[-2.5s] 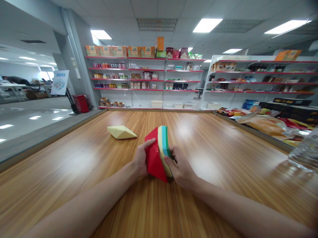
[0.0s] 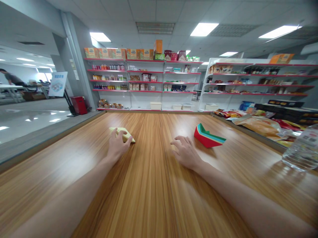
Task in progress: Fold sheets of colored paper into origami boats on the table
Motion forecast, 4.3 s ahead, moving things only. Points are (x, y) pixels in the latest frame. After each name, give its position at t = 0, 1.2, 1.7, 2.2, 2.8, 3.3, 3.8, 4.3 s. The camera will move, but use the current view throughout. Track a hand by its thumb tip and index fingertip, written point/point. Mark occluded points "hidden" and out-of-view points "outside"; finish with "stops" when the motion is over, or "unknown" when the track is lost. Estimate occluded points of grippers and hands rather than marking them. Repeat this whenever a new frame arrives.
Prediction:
stack of yellow and green paper boats: (122, 135) (156, 160) (142, 148) (129, 146) (113, 143) stops
red origami paper: hidden (164, 165) (164, 158) (164, 161) (157, 163) (156, 167) (156, 161) (156, 162)
left hand: (131, 137)/(127, 134) (164, 154)/(163, 149) (151, 143)/(149, 142) unknown
right hand: (175, 150)/(172, 144) (162, 154)/(165, 159) (168, 149)/(170, 158) (165, 153)/(171, 163) (163, 157)/(160, 160) (161, 165)/(159, 159) (166, 155)/(167, 142) (168, 152)/(169, 139)

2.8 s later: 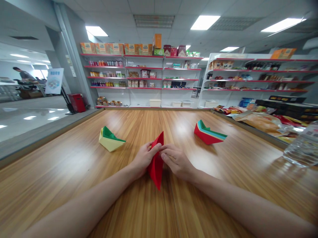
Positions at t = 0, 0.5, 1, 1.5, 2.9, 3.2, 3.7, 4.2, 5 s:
red origami paper: (157, 161) (156, 164) (156, 159) (156, 160) (169, 166) (162, 158) (159, 157) (159, 157) (162, 160)
left hand: (163, 145)/(164, 146) (162, 159)/(168, 147) (154, 149)/(168, 155) (155, 148)/(165, 151) (176, 163)/(171, 150) (167, 158)/(166, 150) (168, 148)/(165, 155) (164, 143)/(165, 158) (165, 143)/(168, 155)
right hand: (163, 155)/(159, 158) (161, 163)/(159, 157) (166, 152)/(167, 139) (168, 149)/(169, 136) (173, 143)/(172, 147) (177, 142)/(173, 145) (179, 144)/(180, 150) (180, 143)/(178, 149) (166, 147)/(174, 142)

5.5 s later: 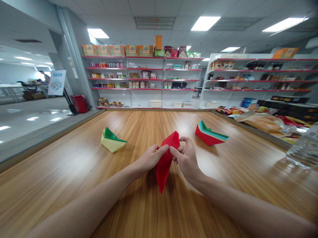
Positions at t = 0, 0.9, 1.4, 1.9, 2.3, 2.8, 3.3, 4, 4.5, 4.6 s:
red origami paper: (165, 159) (161, 154) (161, 156) (164, 160) (159, 159) (159, 160) (162, 160) (164, 158) (159, 159) (159, 159)
left hand: (168, 145)/(168, 154) (163, 145)/(160, 140) (163, 146)/(160, 139) (160, 142)/(171, 148) (159, 145)/(166, 144) (158, 150)/(164, 150) unknown
right hand: (170, 146)/(179, 141) (167, 150)/(173, 137) (169, 148)/(175, 136) (162, 159)/(164, 146) (162, 162)/(160, 148) (159, 163)/(164, 137) (172, 147)/(168, 141) (179, 138)/(180, 140) (174, 147)/(170, 146) (175, 147)/(170, 145)

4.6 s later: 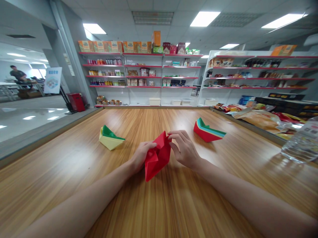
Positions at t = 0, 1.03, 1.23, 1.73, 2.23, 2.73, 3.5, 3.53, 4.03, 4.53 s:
red origami paper: (158, 156) (149, 162) (150, 162) (155, 152) (156, 150) (157, 158) (164, 158) (165, 158) (159, 152) (161, 151)
left hand: (157, 145)/(158, 149) (154, 142)/(158, 141) (154, 142)/(160, 141) (150, 138)/(162, 143) (152, 137)/(158, 140) (156, 140)/(164, 144) (157, 139)/(162, 138) (155, 138)/(163, 139) (150, 135)/(151, 136) (152, 138)/(149, 134)
right hand: (173, 143)/(168, 141) (162, 171)/(160, 173) (159, 172)/(158, 171) (168, 159)/(161, 157) (169, 155)/(163, 156) (163, 148)/(160, 148) (166, 146)/(163, 146) (167, 146)/(164, 146) (171, 139)/(167, 139) (171, 139)/(172, 143)

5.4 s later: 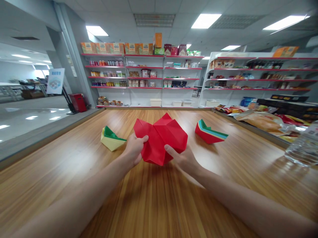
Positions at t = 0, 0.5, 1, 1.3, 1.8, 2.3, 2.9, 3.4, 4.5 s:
red origami paper: (160, 139) (152, 154) (154, 156) (165, 145) (159, 151) (158, 160) (160, 172) (158, 170) (160, 173)
left hand: (150, 136)/(149, 130) (141, 135)/(145, 136) unknown
right hand: (167, 146)/(165, 141) (168, 167)/(152, 159) (163, 154)/(158, 156) (179, 136)/(175, 138) (171, 147)/(169, 150) (176, 146)/(182, 131) (164, 160)/(159, 147) (160, 155)/(159, 145) (162, 147)/(164, 138)

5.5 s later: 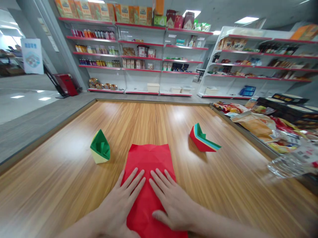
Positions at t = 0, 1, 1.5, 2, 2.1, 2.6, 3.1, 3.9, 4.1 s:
red origami paper: (152, 188) (155, 190) (155, 174) (153, 169) (153, 170) (154, 174) (151, 187) (155, 175) (150, 177)
left hand: outside/(147, 181) (146, 217)/(156, 170) (134, 125)/(135, 134) (149, 122)/(151, 119) unknown
right hand: (155, 212)/(151, 179) (153, 183)/(152, 161) (160, 138)/(160, 138) unknown

